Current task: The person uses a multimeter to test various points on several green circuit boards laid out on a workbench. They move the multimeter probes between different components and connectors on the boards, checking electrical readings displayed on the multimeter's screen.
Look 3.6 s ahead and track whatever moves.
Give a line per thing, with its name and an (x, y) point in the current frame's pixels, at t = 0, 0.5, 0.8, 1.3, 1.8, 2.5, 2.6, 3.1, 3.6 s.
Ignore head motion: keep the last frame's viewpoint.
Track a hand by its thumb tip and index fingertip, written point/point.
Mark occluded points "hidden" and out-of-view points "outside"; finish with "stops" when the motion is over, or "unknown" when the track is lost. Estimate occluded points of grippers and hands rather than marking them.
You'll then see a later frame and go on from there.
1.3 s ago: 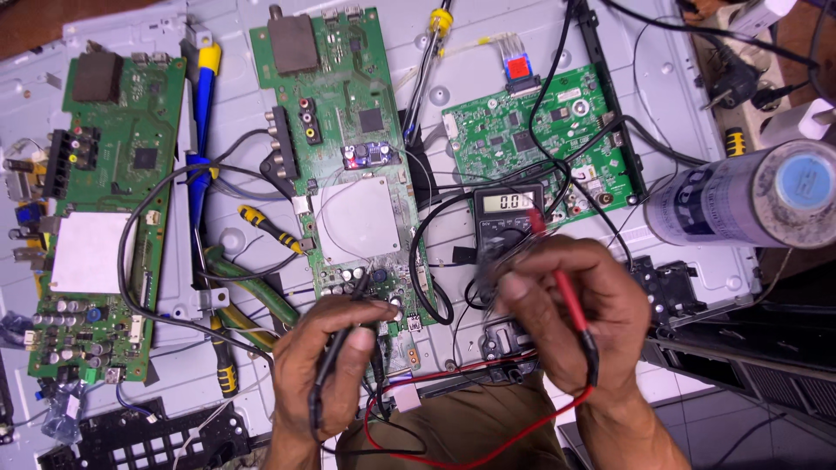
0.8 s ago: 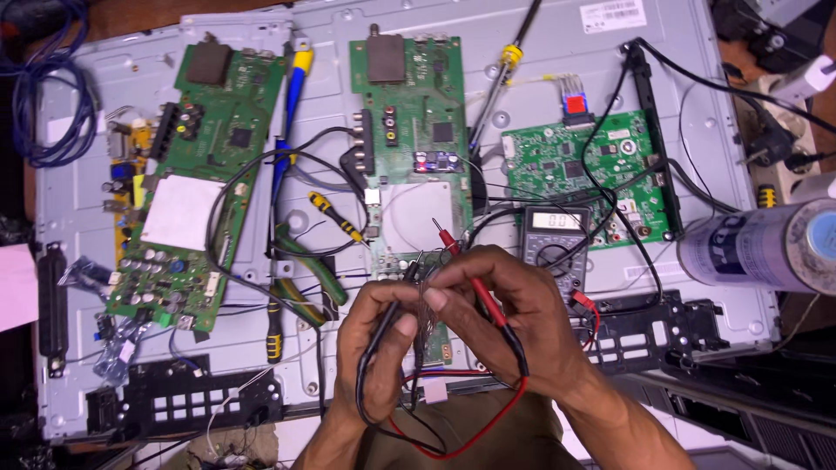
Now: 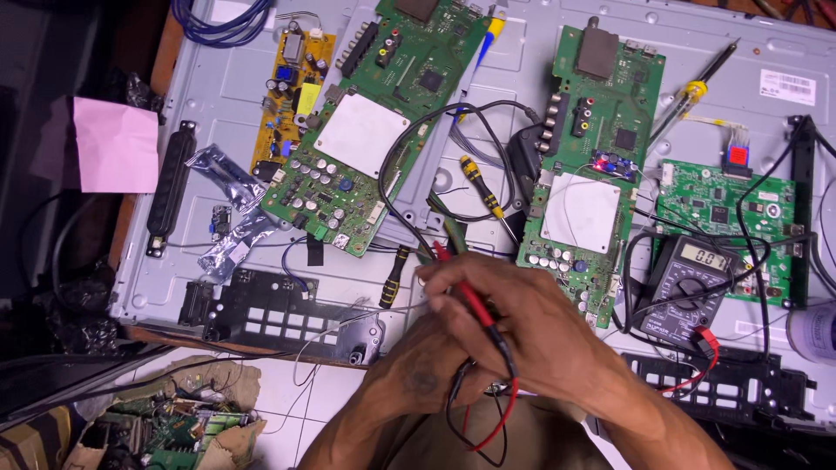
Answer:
red multimeter probe: (469, 296) (721, 318) (734, 306) (722, 325) (687, 331) (687, 325) (684, 328) (647, 296) (624, 283)
black multimeter probe: (558, 308) (546, 317) (568, 299) (544, 289) (554, 279) (536, 274) (536, 269) (554, 265) (539, 263)
left hand: (495, 357)/(506, 344) (579, 318)/(598, 306) (598, 304)/(602, 276) (570, 289)/(567, 282) (577, 285)/(574, 276) (558, 282)/(553, 274) (558, 274)/(553, 270) (577, 270)/(578, 266) (562, 266)/(563, 260)
right hand: (440, 306)/(433, 299) (687, 312)/(669, 295) (735, 311)/(709, 275) (702, 315)/(666, 284) (665, 316)/(654, 293) (671, 316)/(652, 298) (654, 311)/(653, 296) (588, 328)/(643, 265) (573, 317)/(621, 262)

